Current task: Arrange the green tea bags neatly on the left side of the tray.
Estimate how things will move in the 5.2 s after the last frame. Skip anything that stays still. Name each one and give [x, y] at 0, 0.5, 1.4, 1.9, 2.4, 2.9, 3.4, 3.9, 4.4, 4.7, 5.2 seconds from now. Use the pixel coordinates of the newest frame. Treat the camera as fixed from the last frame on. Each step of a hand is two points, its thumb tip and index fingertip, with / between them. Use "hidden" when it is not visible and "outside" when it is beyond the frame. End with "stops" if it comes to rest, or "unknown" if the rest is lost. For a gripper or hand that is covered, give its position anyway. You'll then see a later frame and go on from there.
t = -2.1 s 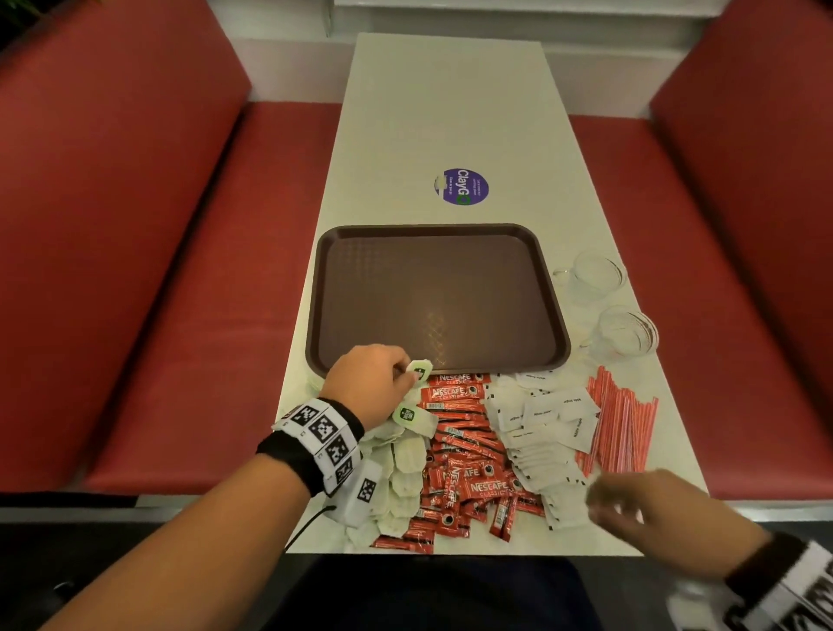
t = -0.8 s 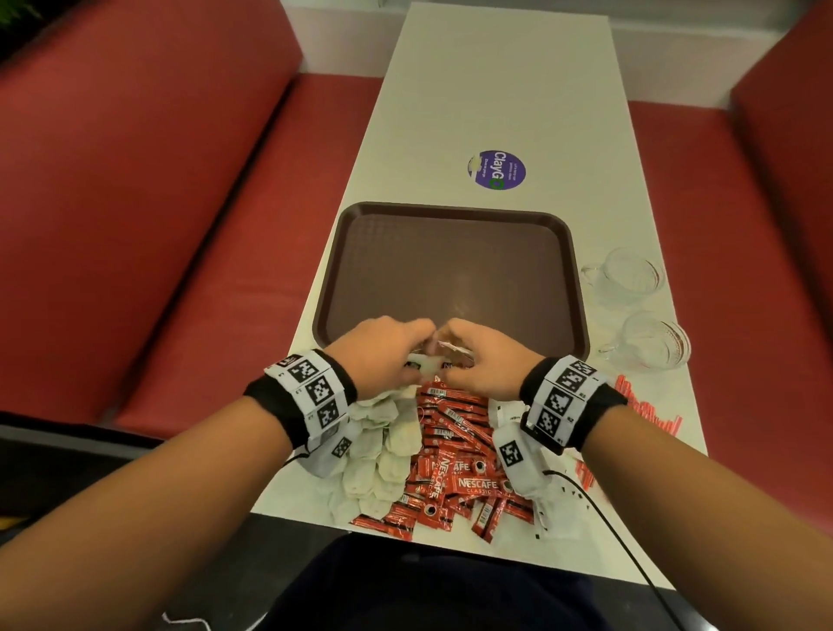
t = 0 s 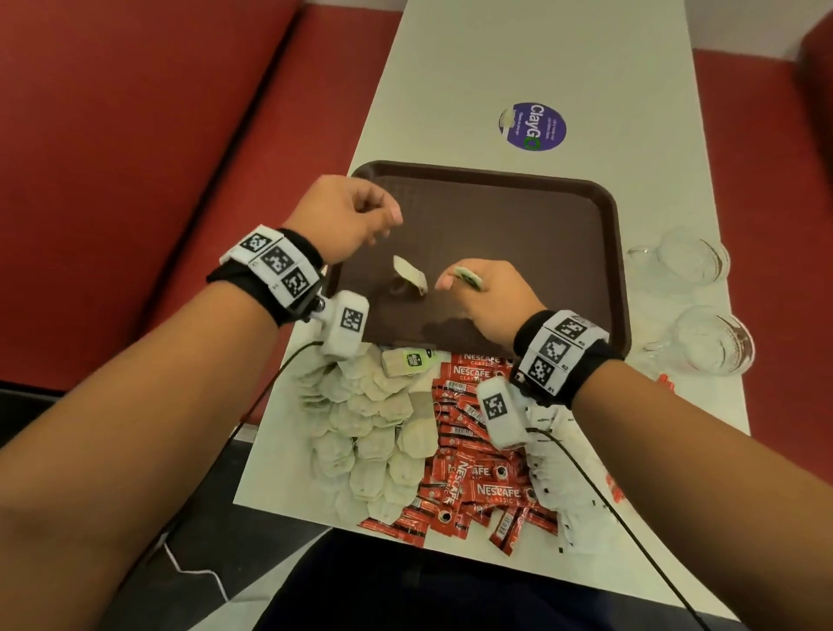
green tea bag: [410, 272] [404, 280] [407, 250] [404, 231] [367, 176] [369, 175] [378, 192] [378, 185] [379, 177] stops
green tea bag: [467, 277] [453, 313] [432, 254] [436, 236] [463, 294] [472, 295] [470, 274] [450, 247] [421, 215] [367, 210] [374, 197]
left hand: [394, 219]/[397, 224] [396, 294]/[398, 269] [405, 253]/[402, 259] [399, 230]/[403, 221] [365, 181]/[361, 162] [372, 187]/[344, 149] [375, 182]/[369, 174] [422, 168]/[407, 175] [406, 198]/[408, 197] [362, 191]/[360, 182] [372, 180]/[367, 163]
right hand: [450, 277]/[439, 289] [431, 341]/[448, 332] [402, 270]/[420, 268] [409, 244]/[409, 247] [437, 295]/[455, 319] [456, 299]/[457, 317] [463, 290]/[463, 283] [443, 244]/[444, 243] [422, 250]/[430, 237] [415, 345]/[415, 326] [411, 360]/[389, 341]

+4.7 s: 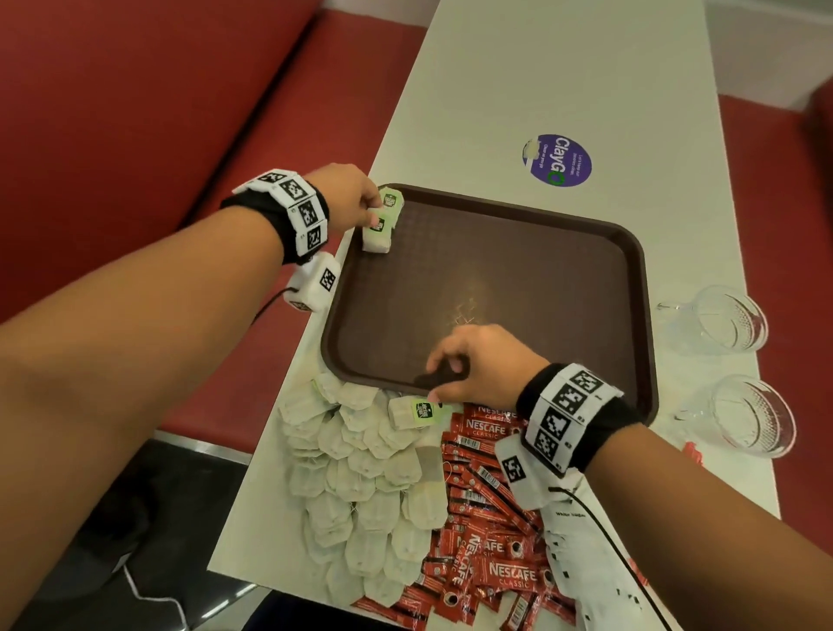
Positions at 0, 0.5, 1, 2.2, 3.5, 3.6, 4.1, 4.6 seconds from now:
green tea bag: [377, 233] [385, 218] hidden [388, 204] stops
green tea bag: [414, 411] [412, 412] [409, 410] [400, 376] [384, 216] [384, 219] hidden hidden
green tea bag: hidden hidden hidden [434, 371] [463, 291] [464, 291] [477, 290] [468, 256]
left hand: [377, 217]/[376, 206] [388, 203]/[383, 185] [415, 212]/[407, 205] [411, 353]/[413, 354] [384, 222]/[357, 211] [385, 209]/[364, 199] [403, 195]/[390, 195] [469, 201]/[451, 211]
right hand: [428, 397]/[428, 374] [422, 413]/[398, 387] [420, 411]/[403, 403] [410, 378]/[407, 366] [465, 297]/[470, 299] [467, 295]/[473, 297] [480, 293]/[486, 297] [462, 252]/[466, 261]

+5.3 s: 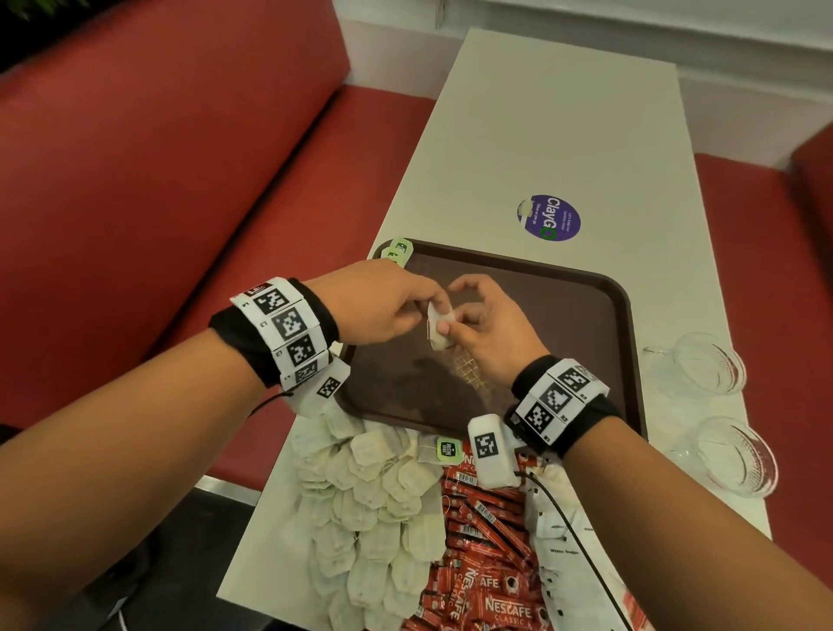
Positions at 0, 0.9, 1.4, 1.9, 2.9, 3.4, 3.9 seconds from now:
green tea bag: [439, 327] [388, 277] stops
green tea bag: [441, 450] [441, 450] [440, 451] [443, 453] [392, 444] [391, 398] [401, 365]
green tea bag: hidden hidden hidden hidden [426, 435] [451, 402] [439, 370]
left hand: [424, 316]/[449, 312] [390, 275]/[379, 270] [391, 270]/[378, 264] [424, 276]/[413, 273] [386, 441]/[383, 439] [386, 394]/[390, 392] [396, 372]/[398, 362]
right hand: [439, 325]/[447, 295] [429, 402]/[432, 386] [451, 459]/[438, 443] [446, 464]/[426, 443] [448, 426]/[443, 431] [444, 407]/[457, 416] [405, 373]/[407, 371]

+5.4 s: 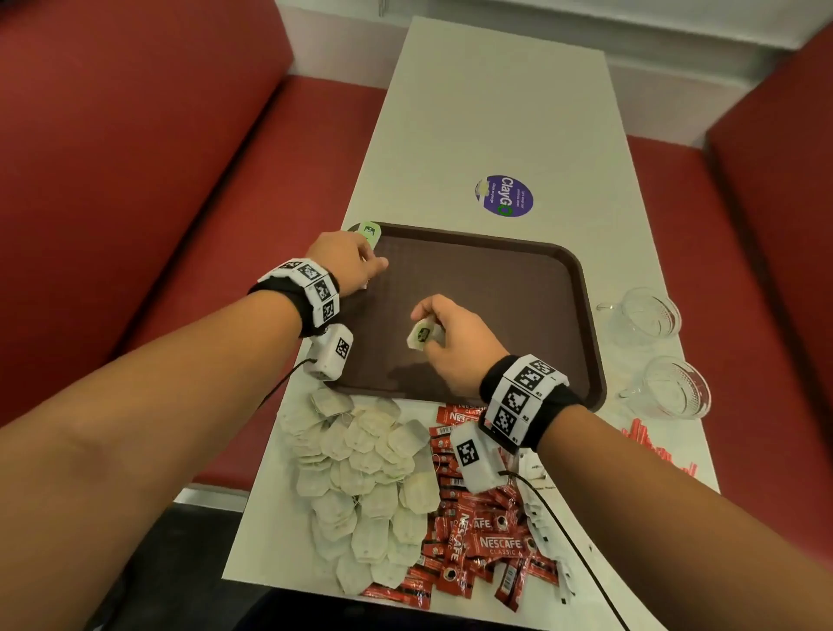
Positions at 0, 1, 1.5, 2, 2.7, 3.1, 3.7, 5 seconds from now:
green tea bag: [422, 334] [381, 285] [356, 274] [354, 277] stops
green tea bag: hidden hidden hidden hidden [335, 403] [349, 391] [374, 337] [347, 305]
green tea bag: hidden hidden hidden hidden hidden [368, 427] [405, 337] [456, 347]
left hand: [388, 258]/[371, 268] [371, 276]/[368, 278] [347, 263]/[339, 264] [370, 281]/[344, 267] [335, 420]/[347, 394] [360, 406]/[367, 401] [378, 347]/[380, 336] [334, 304]/[332, 306]
right hand: [430, 340]/[413, 320] [399, 328]/[406, 315] [438, 399]/[441, 394] [437, 412]/[438, 406] [386, 430]/[386, 410] [371, 435]/[382, 422] [396, 345]/[414, 344] [449, 349]/[449, 356]

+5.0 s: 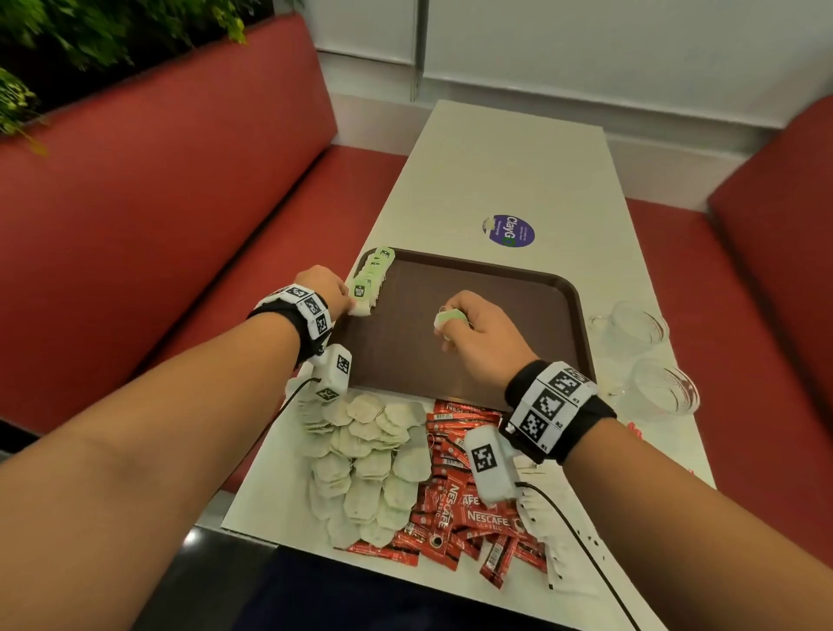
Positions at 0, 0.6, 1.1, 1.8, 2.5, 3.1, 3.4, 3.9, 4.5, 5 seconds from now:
green tea bag: [449, 320] [424, 321] [429, 322] [382, 298] [366, 309] [364, 301] stops
green tea bag: hidden hidden hidden hidden hidden hidden [327, 389] [347, 393] [391, 344] [355, 312]
green tea bag: hidden hidden hidden [404, 409] [399, 412] [410, 399] [412, 388] [420, 395] [416, 356] [427, 341]
left hand: [350, 300]/[348, 303] [370, 285]/[347, 291] [384, 295]/[358, 279] [373, 294]/[373, 293] [373, 293]/[349, 283] [368, 314]/[350, 315] [322, 402]/[319, 385] [339, 402]/[340, 391] [389, 336]/[391, 336] [350, 315]/[348, 302]
right hand: [442, 320]/[441, 324] [419, 309]/[421, 313] [424, 309]/[426, 313] [398, 342]/[406, 330] [402, 421]/[393, 406] [413, 406]/[419, 402] [421, 395]/[431, 394] [413, 405]/[406, 396] [386, 361]/[381, 356] [410, 337]/[407, 352]

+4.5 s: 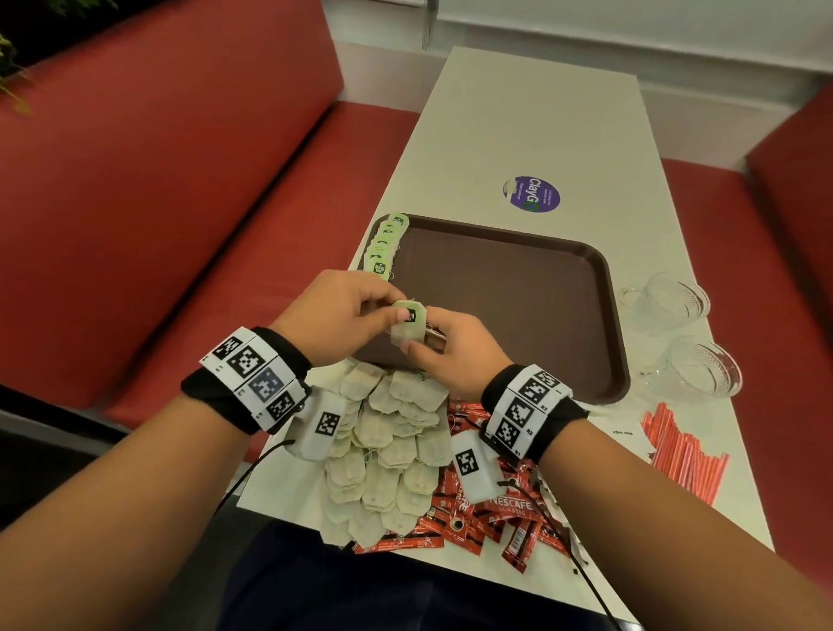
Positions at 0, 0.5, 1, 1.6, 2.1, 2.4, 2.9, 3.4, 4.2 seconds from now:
green tea bag: [409, 321] [368, 285] [376, 287] hidden hidden hidden hidden hidden hidden
green tea bag: [436, 334] [448, 318] [457, 313] [467, 302] [494, 298] [488, 290] [451, 304] [379, 293] hidden
left hand: [406, 312]/[409, 313] [363, 287]/[360, 274] [373, 275]/[359, 262] [409, 253]/[368, 231] [411, 226]/[389, 222] [411, 214]/[381, 215] [455, 297]/[442, 298] [381, 286]/[382, 287] [399, 294]/[363, 293]
right hand: [404, 339]/[398, 334] [428, 312]/[425, 329] [438, 307]/[444, 329] [450, 298]/[455, 323] [479, 291]/[483, 315] [476, 292]/[474, 295] [444, 300]/[452, 265] [429, 358]/[432, 334] [455, 368]/[436, 366]

